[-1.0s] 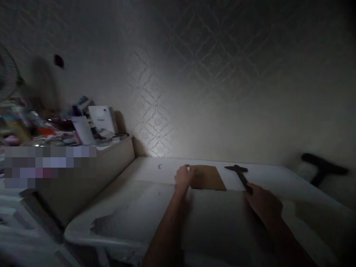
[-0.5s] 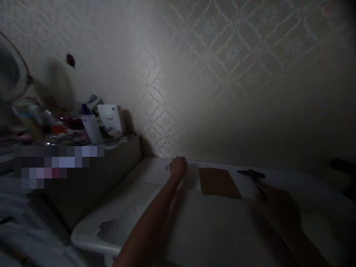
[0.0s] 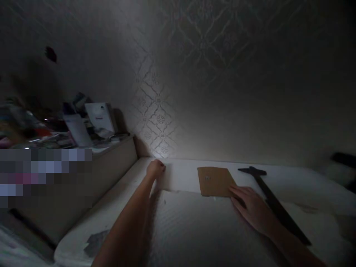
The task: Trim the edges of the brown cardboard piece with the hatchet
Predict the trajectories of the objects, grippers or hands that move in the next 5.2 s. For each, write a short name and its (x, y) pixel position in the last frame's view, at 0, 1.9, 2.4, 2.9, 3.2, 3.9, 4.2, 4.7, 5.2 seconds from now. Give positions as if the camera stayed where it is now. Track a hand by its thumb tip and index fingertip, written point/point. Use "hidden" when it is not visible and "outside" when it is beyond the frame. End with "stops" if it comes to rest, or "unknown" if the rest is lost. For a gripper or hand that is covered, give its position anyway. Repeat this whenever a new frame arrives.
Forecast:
dark hammer with a long handle: (266, 191) (266, 191) (267, 191) (266, 178) (248, 184) (236, 188) stops
left hand: (164, 169)/(164, 170) (207, 179)/(207, 180) (208, 178)/(208, 179) (212, 195)/(199, 176) (211, 200)/(196, 173) stops
right hand: (234, 197)/(228, 190) (237, 197)/(227, 192) (269, 196)/(268, 184) (260, 179)/(257, 178) (246, 192)/(239, 182) (242, 200)/(230, 185) stops

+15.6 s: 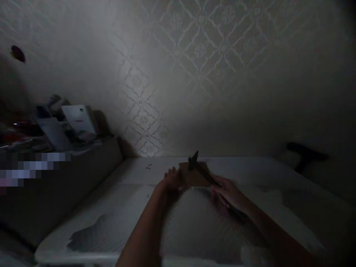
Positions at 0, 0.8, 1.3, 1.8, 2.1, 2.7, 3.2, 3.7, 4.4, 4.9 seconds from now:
dark hammer with a long handle: (209, 178) (209, 178) (209, 178) (209, 178) (210, 178) (220, 177) (227, 176) (227, 176) (230, 179) (230, 179)
left hand: (190, 187)/(180, 169) (190, 187)/(180, 169) (190, 187)/(180, 169) (190, 187)/(180, 169) (190, 187)/(180, 169) (191, 188)/(181, 169) (190, 188)/(180, 169) (159, 169)/(158, 163) (150, 173)/(152, 172) (148, 172)/(149, 172)

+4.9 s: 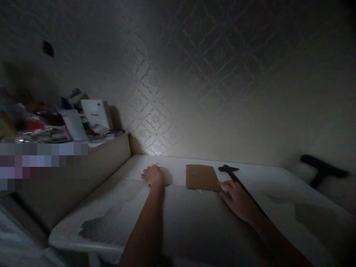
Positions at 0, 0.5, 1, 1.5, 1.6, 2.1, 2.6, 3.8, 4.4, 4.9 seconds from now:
dark hammer with a long handle: (239, 183) (239, 183) (239, 183) (239, 183) (239, 183) (240, 186) hidden (219, 183) stops
small metal nail: hidden (183, 165) (198, 175) (198, 176) (198, 175) (197, 174) stops
left hand: (155, 170)/(156, 170) (181, 164)/(183, 164) (196, 174)/(197, 176) (197, 176)/(197, 178) (197, 177)/(197, 177) (196, 179)/(192, 172) (192, 185)/(184, 171) (192, 181)/(183, 168) stops
right hand: (222, 192)/(216, 185) (213, 198)/(208, 188) (212, 199)/(208, 189) (213, 199)/(208, 189) (223, 191)/(218, 183) (240, 191)/(241, 180) unknown

